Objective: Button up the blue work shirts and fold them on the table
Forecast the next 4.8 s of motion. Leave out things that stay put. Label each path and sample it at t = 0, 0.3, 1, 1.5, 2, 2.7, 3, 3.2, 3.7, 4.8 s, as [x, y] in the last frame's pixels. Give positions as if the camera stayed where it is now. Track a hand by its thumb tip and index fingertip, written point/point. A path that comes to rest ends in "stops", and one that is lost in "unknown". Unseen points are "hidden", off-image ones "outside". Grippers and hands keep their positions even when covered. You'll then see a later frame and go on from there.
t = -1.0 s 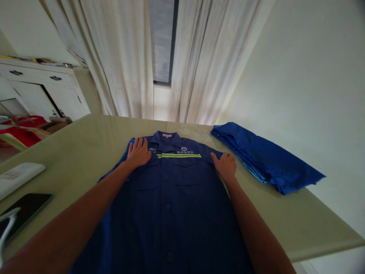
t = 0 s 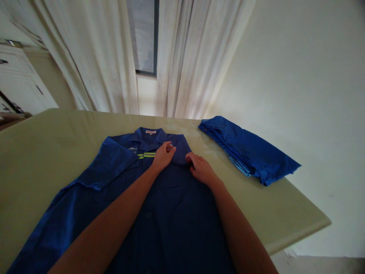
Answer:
navy work shirt with yellow stripe: [154, 196] [155, 197] [156, 195] [156, 191] [155, 195] [155, 197] [155, 197] [155, 197] [154, 201] [152, 205]
left hand: [174, 146]/[174, 143] [175, 155]/[180, 151] [161, 136]/[163, 133] [146, 133]/[145, 128] [136, 140]/[141, 137] [127, 140]/[127, 137] [125, 141]/[124, 135] [124, 142]/[123, 136] [118, 141]/[112, 143] [105, 152]/[120, 148]
right hand: [194, 168]/[185, 160] [191, 164]/[185, 159] [181, 163]/[184, 150] [166, 142]/[168, 132] [164, 142]/[159, 135] [160, 141]/[168, 143] [157, 148]/[165, 141] [166, 140]/[172, 131] [178, 145]/[178, 144] [175, 147]/[175, 140]

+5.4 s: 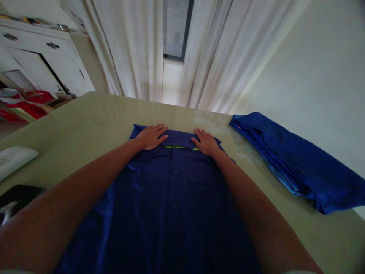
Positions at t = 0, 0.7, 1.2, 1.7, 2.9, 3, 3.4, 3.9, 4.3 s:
navy work shirt with yellow stripe: [174, 190] [174, 190] [170, 198] [179, 211] [198, 198] [221, 215] [333, 164] [292, 151] [288, 146]
left hand: [167, 137]/[168, 129] [127, 219]/[136, 183] unknown
right hand: [191, 139]/[194, 131] [202, 229]/[198, 190] outside outside [278, 213]/[264, 202] [335, 236]/[315, 226] [357, 85]/[336, 81] [268, 158]/[268, 145] [290, 159]/[287, 156]

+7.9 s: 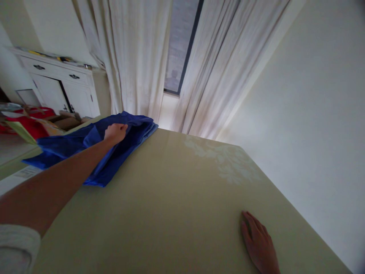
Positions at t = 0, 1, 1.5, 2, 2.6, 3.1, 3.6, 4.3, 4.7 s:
navy work shirt with yellow stripe: hidden [230, 191] [261, 227] [247, 234] outside outside [241, 260] [230, 268] [230, 268]
royal blue work shirt with yellow stripe: hidden [92, 149] [96, 142] [158, 145] [184, 203] [166, 252] [167, 133] hidden [282, 206]

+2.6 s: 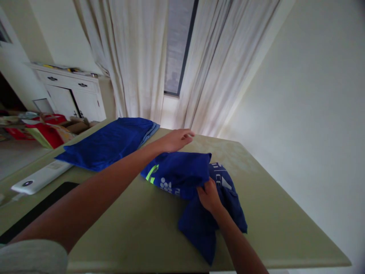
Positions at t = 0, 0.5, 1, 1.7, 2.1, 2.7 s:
navy work shirt with yellow stripe: [214, 213] [214, 213] [220, 213] [218, 229] stops
royal blue work shirt with yellow stripe: [177, 174] [166, 211] [165, 127] [168, 174] [255, 178] [231, 184]
left hand: [195, 142]/[194, 139] [178, 175]/[174, 176] [168, 109]/[168, 109] [262, 233]/[260, 242] [135, 146]/[129, 144] unknown
right hand: [195, 184]/[189, 185] [181, 242]/[181, 222] [217, 188]/[221, 179] unknown

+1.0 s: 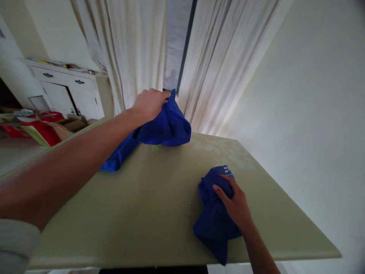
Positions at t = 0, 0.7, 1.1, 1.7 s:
navy work shirt with yellow stripe: [218, 209] [216, 225] stops
royal blue work shirt with yellow stripe: [164, 126] [166, 170] [253, 175] [229, 181]
royal blue work shirt: [117, 152] [117, 152] [106, 138] hidden
left hand: [167, 107]/[167, 108] [259, 227]/[256, 236] [134, 145]/[128, 143] unknown

